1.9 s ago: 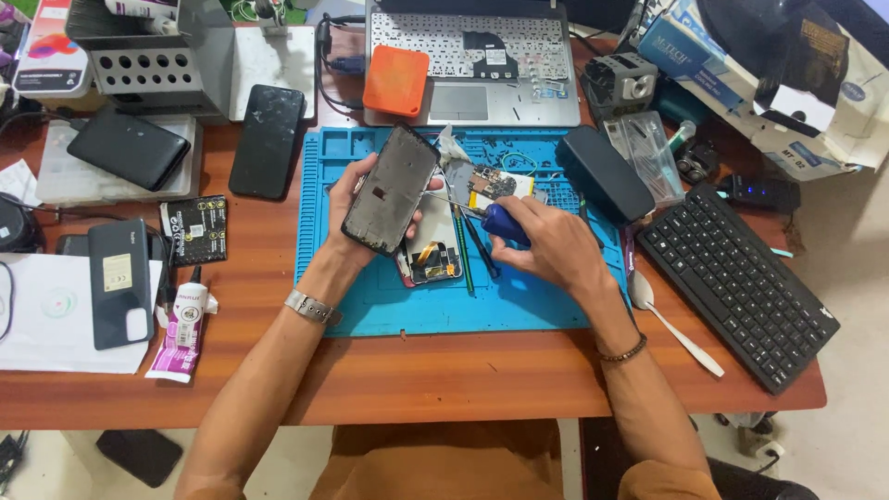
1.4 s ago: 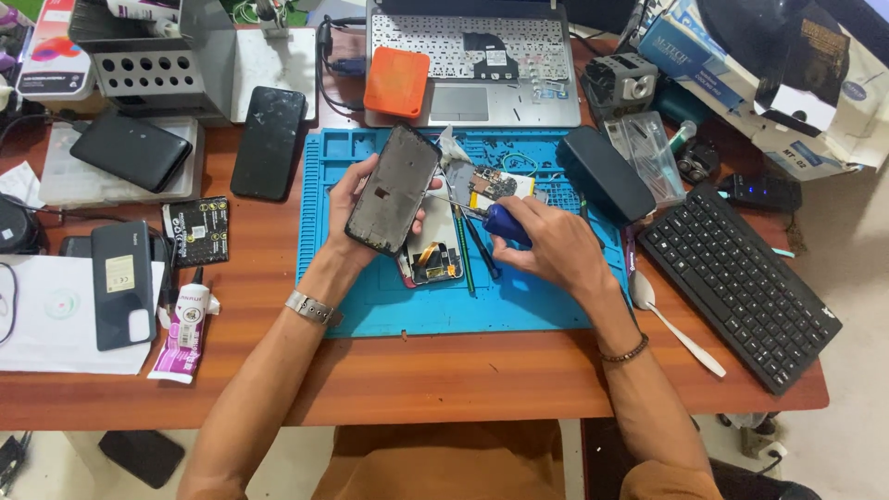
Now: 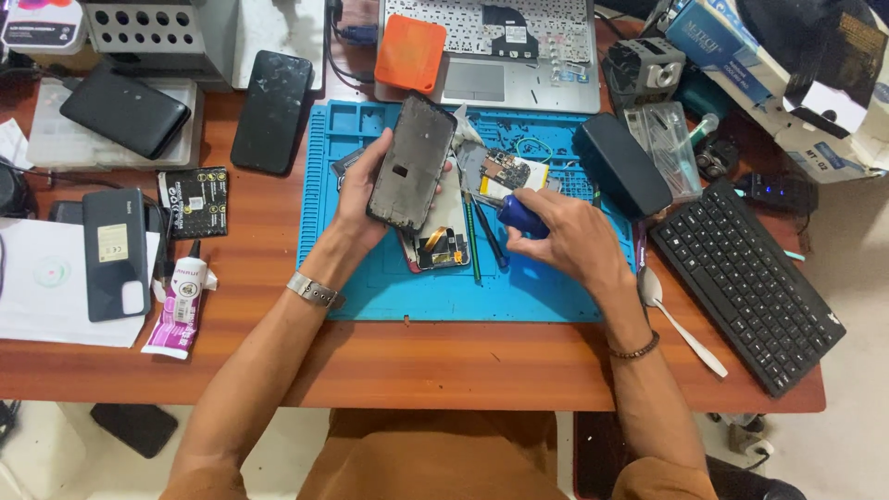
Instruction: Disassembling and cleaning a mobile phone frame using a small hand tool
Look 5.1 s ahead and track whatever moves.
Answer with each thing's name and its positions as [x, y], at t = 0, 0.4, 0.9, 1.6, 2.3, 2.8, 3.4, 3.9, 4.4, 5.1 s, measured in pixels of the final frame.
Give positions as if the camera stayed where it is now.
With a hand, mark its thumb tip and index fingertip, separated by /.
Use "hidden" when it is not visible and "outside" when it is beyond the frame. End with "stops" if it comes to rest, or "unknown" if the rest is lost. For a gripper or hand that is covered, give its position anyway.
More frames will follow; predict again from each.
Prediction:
gray phone frame: [411, 162] [405, 162] [394, 151] [374, 144] [382, 140] [375, 112] [383, 114] stops
blue electric glue remover tool: [522, 215] [516, 225] [508, 234] [498, 239] [515, 209] [528, 206] [524, 211] [522, 213] [528, 211] [522, 215]
left hand: [391, 124]/[433, 146] [382, 117]/[427, 133] [364, 110]/[412, 117] [333, 125]/[384, 115] [382, 144]/[384, 114] [396, 142]/[351, 98] [401, 147]/[360, 98] stops
right hand: [507, 228]/[512, 200] [499, 238]/[504, 207] [492, 249]/[496, 218] [485, 255]/[483, 226] [499, 222]/[507, 188] [511, 216]/[521, 184] [508, 222]/[517, 191] [504, 226]/[513, 199] [511, 224]/[522, 194] [505, 229]/[515, 201]

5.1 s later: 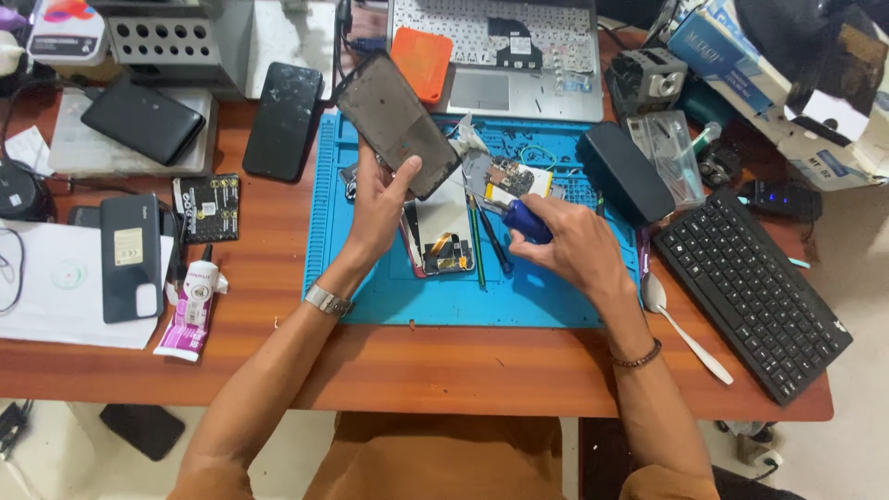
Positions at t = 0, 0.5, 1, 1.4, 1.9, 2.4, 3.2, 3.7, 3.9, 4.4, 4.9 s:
gray phone frame: [396, 125] [395, 127] [391, 125] [404, 129] [408, 134] [413, 137] [431, 145] [432, 148] [432, 146] [477, 183] [498, 209]
blue electric glue remover tool: [526, 221] [522, 225] [536, 209] [527, 218] [521, 224] [521, 230] [516, 242] [509, 244] [505, 242] [522, 229] [533, 231]
left hand: [412, 155]/[364, 108] [413, 154]/[365, 110] [408, 149]/[365, 108] [415, 149]/[393, 110] [404, 148]/[400, 121] [410, 151]/[401, 121] [424, 161]/[419, 128] [426, 159]/[411, 127] [425, 158]/[411, 125] [472, 207]/[474, 168] [458, 190]/[463, 152]
right hand: [510, 235]/[519, 207] [506, 237]/[514, 210] [521, 222]/[530, 187] [516, 233]/[515, 195] [506, 238]/[507, 204] [508, 244]/[505, 209] [503, 257]/[497, 224] [494, 260]/[491, 225] [489, 259]/[487, 222] [508, 235]/[495, 211] [516, 230]/[504, 227]

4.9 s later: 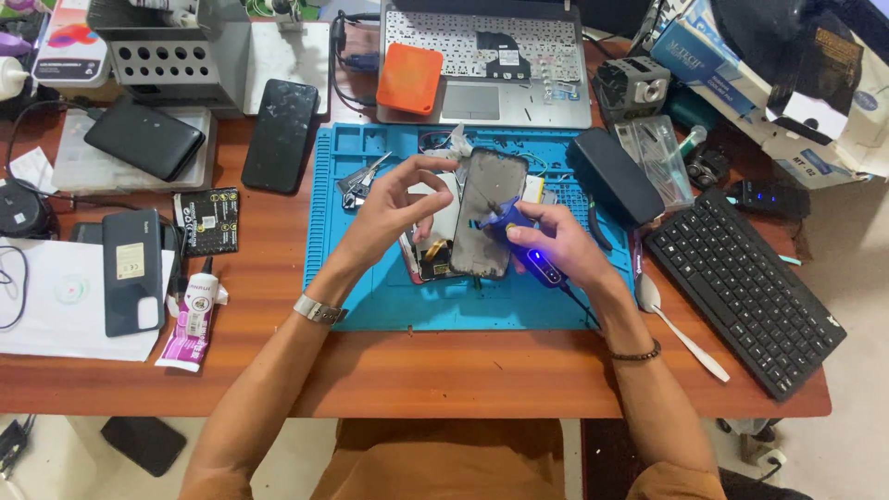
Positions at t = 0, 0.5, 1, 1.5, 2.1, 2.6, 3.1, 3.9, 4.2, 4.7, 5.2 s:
gray phone frame: [489, 214] [496, 233] [515, 234] [554, 205] [531, 196] [499, 215] [447, 197] [450, 256] [443, 240] [423, 234] [419, 234]
blue electric glue remover tool: [524, 235] [527, 240] [541, 246] [584, 220] [551, 215] [531, 232] [525, 228] [525, 232] [569, 190] [558, 198] [544, 212]
left hand: [449, 197]/[454, 160] [450, 209]/[447, 200] [451, 227]/[449, 225] [372, 152]/[369, 152] [393, 155]/[406, 145] [478, 234]/[489, 219] [461, 222]/[472, 216] [439, 184]/[480, 198] [435, 179]/[492, 194] [418, 175]/[475, 191] [422, 174]/[477, 210]
right hand: [508, 234]/[496, 231] [510, 249]/[505, 246] [526, 269]/[522, 246] [563, 243]/[569, 229] [524, 230]/[533, 209] [513, 249]/[511, 235] [506, 239]/[499, 229] [506, 246]/[502, 236] [542, 192]/[545, 191] [527, 208]/[542, 195] [520, 223]/[523, 210]

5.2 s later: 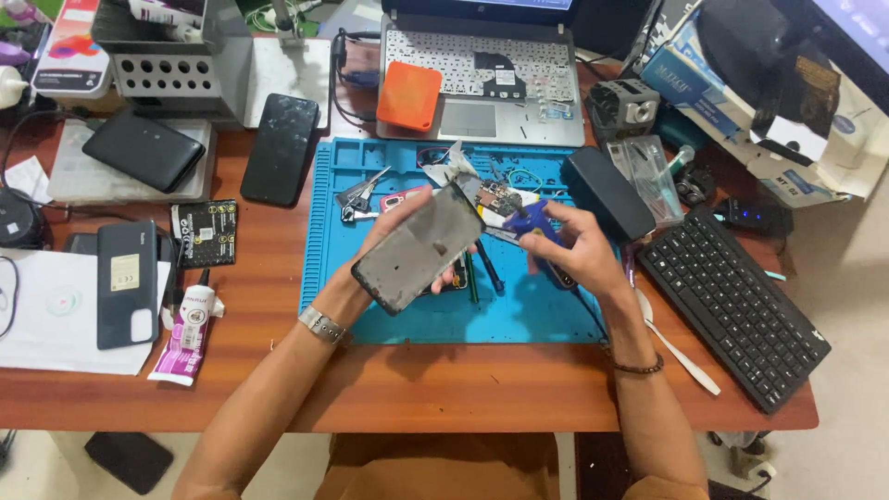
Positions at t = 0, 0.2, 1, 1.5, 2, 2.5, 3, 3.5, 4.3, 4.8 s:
gray phone frame: [418, 249] [433, 267] [427, 202] [387, 180] [384, 174] [384, 167] [387, 170] [390, 169] [386, 168] [381, 166]
blue electric glue remover tool: [540, 229] [520, 249] [515, 233] [515, 237] [512, 241] [512, 241] [513, 243] [515, 241] [518, 236] [521, 236]
left hand: [423, 190]/[475, 226] [447, 210]/[485, 251] [483, 211]/[472, 203] [423, 188]/[425, 161] [419, 185]/[425, 168] [419, 182]/[424, 168] [423, 192]/[429, 179] [424, 188]/[432, 174] [415, 189]/[433, 187] [411, 187]/[433, 193]
right hand: [518, 239]/[520, 227] [502, 264]/[493, 245] [494, 242]/[495, 233] [495, 248]/[500, 219] [496, 255]/[501, 223] [495, 256]/[500, 223] [496, 257]/[500, 224] [497, 255]/[502, 222] [500, 248]/[505, 215] [505, 246]/[510, 217]

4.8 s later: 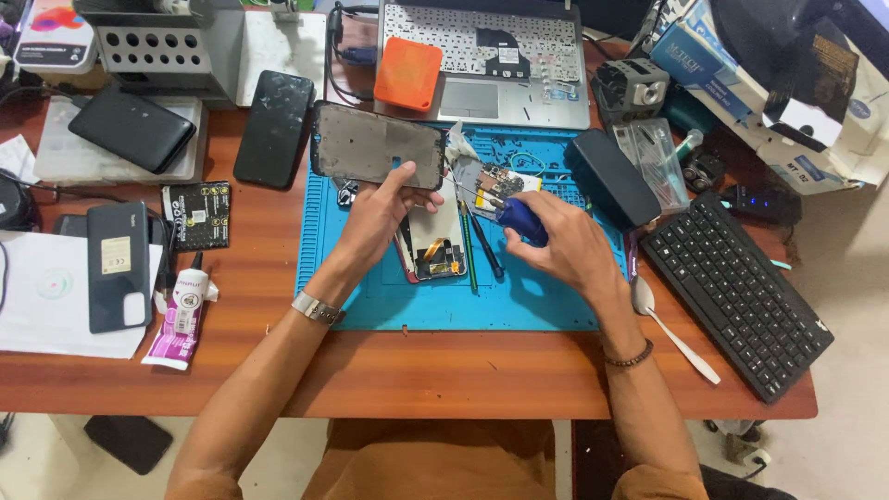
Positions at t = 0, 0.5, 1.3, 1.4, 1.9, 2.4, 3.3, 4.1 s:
left hand: [409, 169]/[431, 175] [406, 164]/[427, 175] [409, 169]/[427, 179] [411, 171]/[425, 177] [413, 171]/[431, 184] [410, 174]/[427, 175] [403, 170]/[414, 160] [405, 172]/[416, 164]
right hand: [506, 231]/[511, 201] [503, 236]/[511, 206] [504, 230]/[511, 202] [503, 230]/[512, 201] [503, 234]/[512, 206] [501, 235]/[509, 207] [496, 244]/[501, 216] [511, 234]/[519, 204]

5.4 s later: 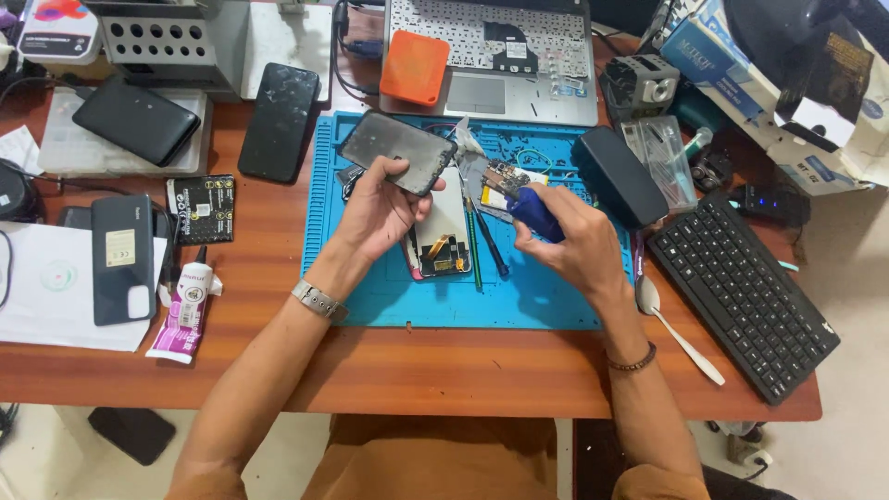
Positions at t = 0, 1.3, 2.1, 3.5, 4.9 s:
gray phone frame: [397, 153] [381, 138] [385, 140] [394, 145] [385, 145]
left hand: [403, 161]/[430, 171] [412, 159]/[434, 160] [419, 166]/[428, 157] [406, 152]/[441, 162] [395, 148]/[424, 141]

